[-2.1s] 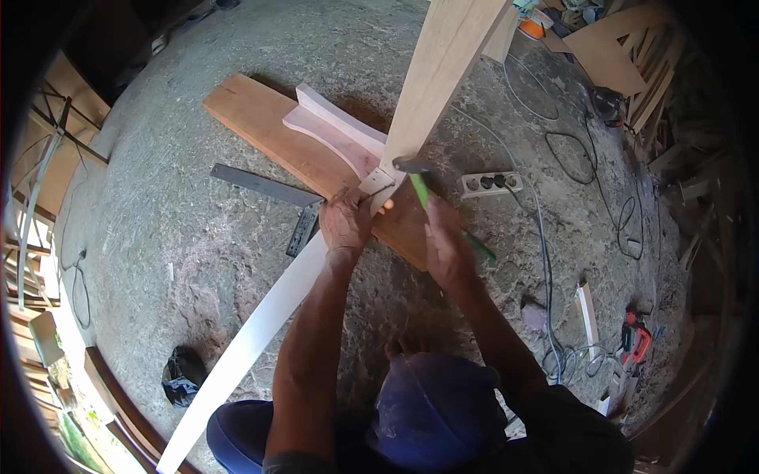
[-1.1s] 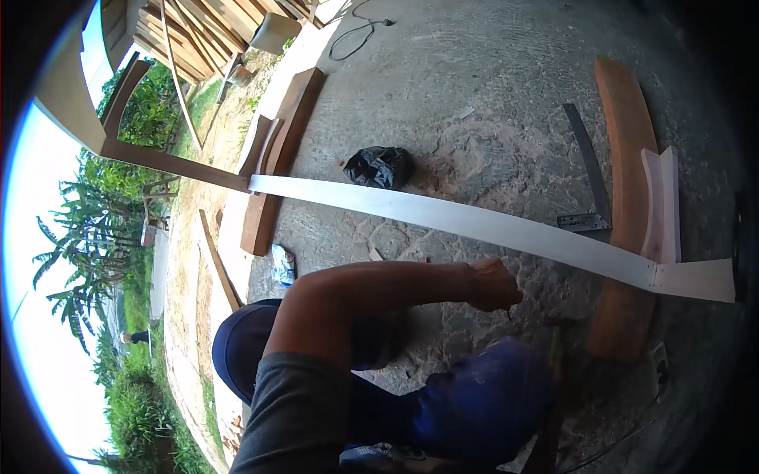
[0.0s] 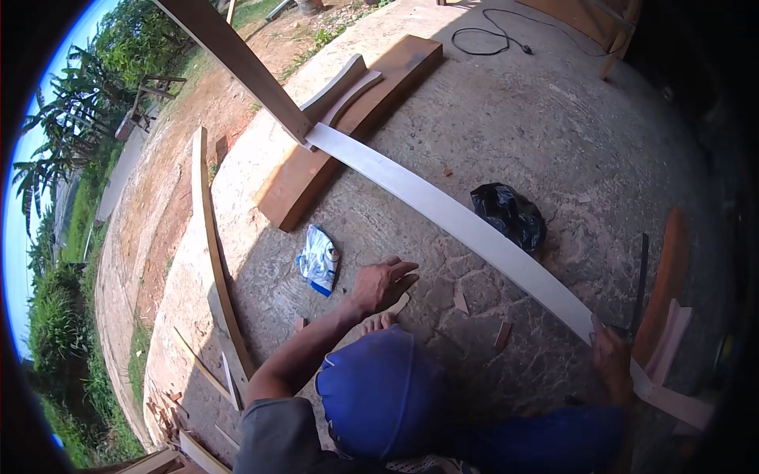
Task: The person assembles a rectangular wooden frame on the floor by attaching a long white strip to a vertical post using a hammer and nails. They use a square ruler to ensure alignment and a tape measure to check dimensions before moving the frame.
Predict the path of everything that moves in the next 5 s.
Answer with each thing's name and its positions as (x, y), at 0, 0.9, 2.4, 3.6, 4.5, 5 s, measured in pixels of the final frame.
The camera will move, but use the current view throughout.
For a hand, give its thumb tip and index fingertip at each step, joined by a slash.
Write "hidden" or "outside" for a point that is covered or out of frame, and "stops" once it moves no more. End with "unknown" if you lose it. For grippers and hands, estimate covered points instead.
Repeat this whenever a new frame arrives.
left hand: (414, 280)/(412, 269) (304, 144)/(295, 127) (305, 155)/(294, 128) (355, 201)/(366, 198) (375, 212)/(382, 206) (384, 199)/(393, 195)
right hand: (594, 341)/(595, 317) (444, 231)/(446, 184) (439, 234)/(440, 189) (434, 227)/(439, 185) (380, 207)/(392, 203) (576, 338)/(581, 325)

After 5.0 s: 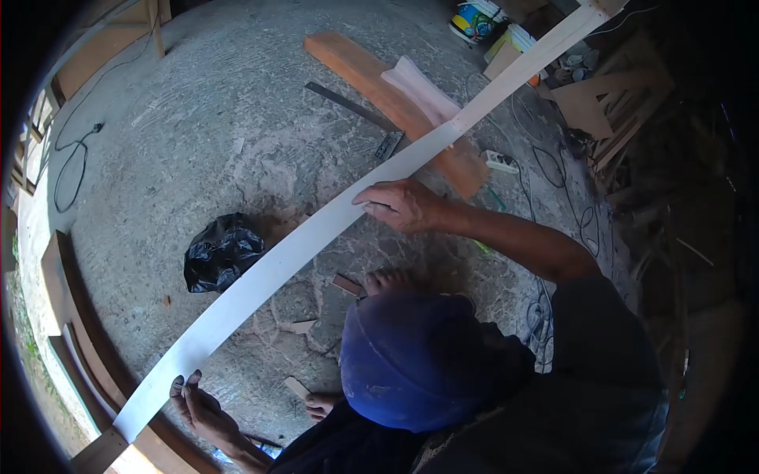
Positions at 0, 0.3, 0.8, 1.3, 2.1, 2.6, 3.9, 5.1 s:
green-handled hammer: (480, 244) (467, 210) (367, 194) (120, 422) (118, 404) (119, 417) (113, 465) (102, 439)
small nail: hidden hidden hidden (150, 439) (126, 434) (128, 430) stops
left hand: (183, 387)/(179, 376) (166, 416)/(168, 414) (170, 464)/(170, 459) (145, 450)/(145, 446) (125, 439)/(126, 438) (130, 435)/(129, 437) (130, 433)/(129, 434) (130, 412)/(145, 432)
right hand: (369, 210)/(357, 199) (471, 232)/(477, 218) (375, 202)/(374, 192) (148, 378)/(153, 364) (149, 388)/(152, 378) (150, 387)/(151, 376) (139, 406)/(116, 423) (122, 394)/(105, 380)

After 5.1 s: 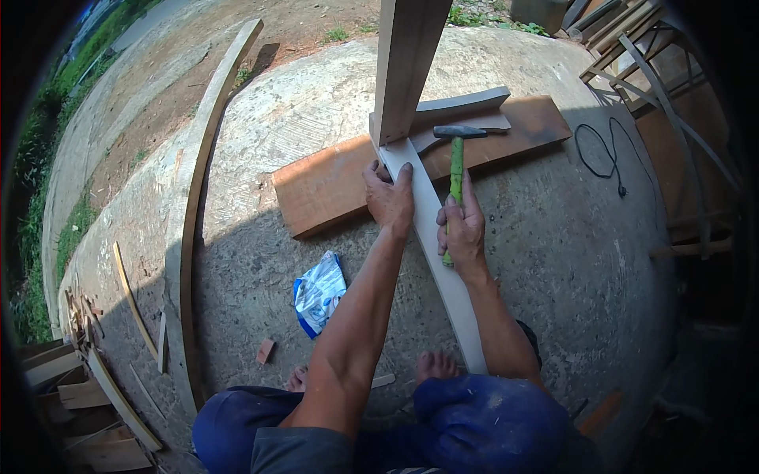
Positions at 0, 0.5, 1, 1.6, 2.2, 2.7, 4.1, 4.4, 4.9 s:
green-handled hammer: (457, 180) (453, 179) (454, 101) (394, 69) (431, 128) (431, 132) (411, 156) (409, 156) (409, 163)
left hand: (407, 167)/(373, 162) (405, 168)/(393, 155) (404, 165)/(387, 158) (405, 168)/(393, 164) (404, 168)/(386, 162) (409, 166)/(357, 129) (407, 165)/(372, 124) (407, 162)/(372, 122) (410, 166)/(380, 126)
right hand: (451, 201)/(463, 172) (448, 201)/(459, 173) (444, 111)/(444, 108) (404, 106)/(399, 100) (400, 97)/(401, 95) (395, 93)/(391, 92) (435, 211)/(432, 166) stops

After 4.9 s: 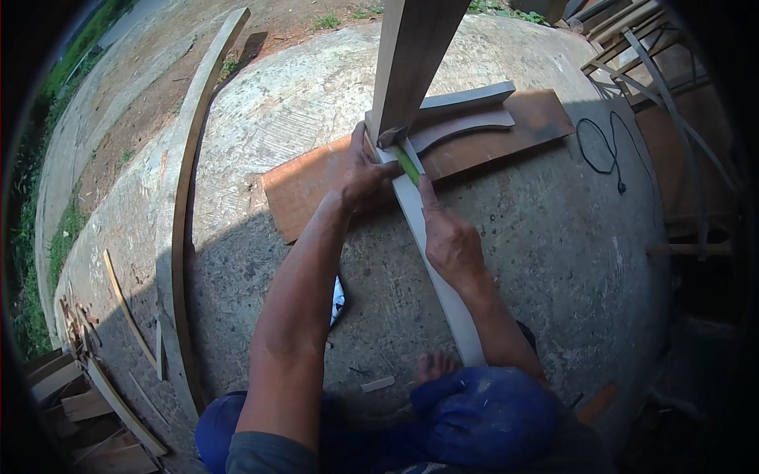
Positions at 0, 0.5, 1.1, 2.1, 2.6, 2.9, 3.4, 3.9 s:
green-handled hammer: (407, 166) (425, 166) (425, 149) (531, 265) (526, 306) stops
metal try square: hidden hidden hidden (573, 416) (555, 419) (550, 429) (578, 368) (651, 279)
left hand: (406, 165)/(373, 121) (406, 166)/(369, 121) (409, 162)/(374, 117) (389, 157)/(351, 139) (372, 152)/(370, 151) (392, 170)/(389, 177) (395, 168)/(354, 161) (391, 158)/(361, 149)
right hand: (431, 216)/(429, 173) (435, 221)/(437, 176) (433, 208)/(434, 163) (526, 288)/(537, 265) (547, 421)/(550, 421) (517, 441)/(515, 441) (567, 415)/(564, 411) (641, 337)/(646, 321)

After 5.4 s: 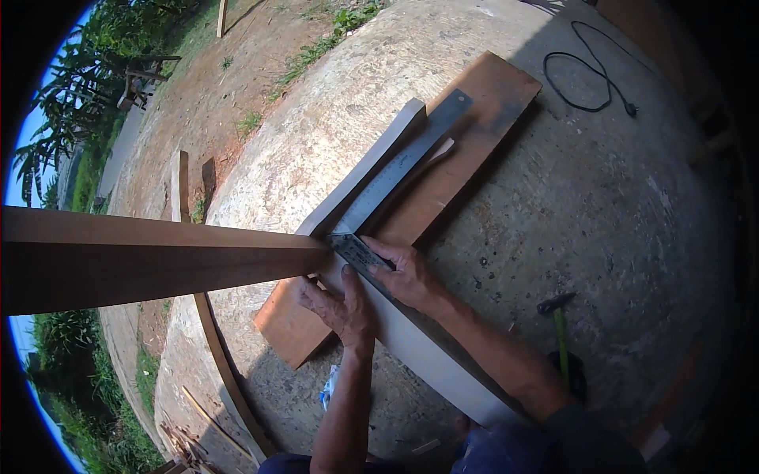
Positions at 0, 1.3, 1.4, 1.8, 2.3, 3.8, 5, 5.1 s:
green-handled hammer: (561, 338) (561, 338) (561, 338) (561, 338) (561, 338) (561, 338) (462, 217) (461, 218)
metal try square: (385, 181) (373, 190) (373, 189) (362, 194) (362, 192) (368, 191) (372, 185) (372, 186)
left hand: (349, 269)/(303, 265) (355, 269)/(308, 267) (352, 269)/(311, 266) (357, 268)/(314, 266) (369, 271)/(313, 271) (397, 280)/(393, 262) stops
right hand: (372, 267)/(363, 239) (374, 266)/(363, 238) (376, 265)/(365, 238) (377, 266)/(363, 239) (378, 266)/(366, 238) (472, 260)/(469, 244) (467, 206)/(475, 189) (464, 206)/(471, 187)

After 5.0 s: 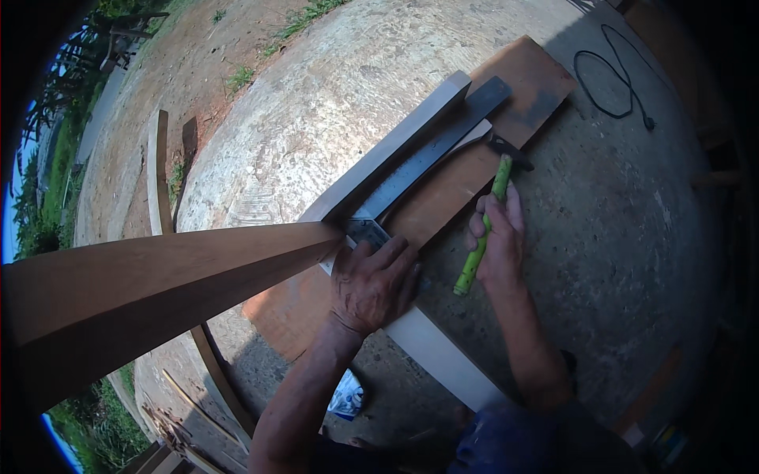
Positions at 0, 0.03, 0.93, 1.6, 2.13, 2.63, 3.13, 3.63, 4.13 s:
right hand: (495, 199)/(501, 180) (492, 198)/(498, 177) (490, 203)/(501, 181) (485, 236)/(504, 205) (424, 284)/(413, 260) (426, 281)/(414, 256) (424, 283)/(410, 254) stops

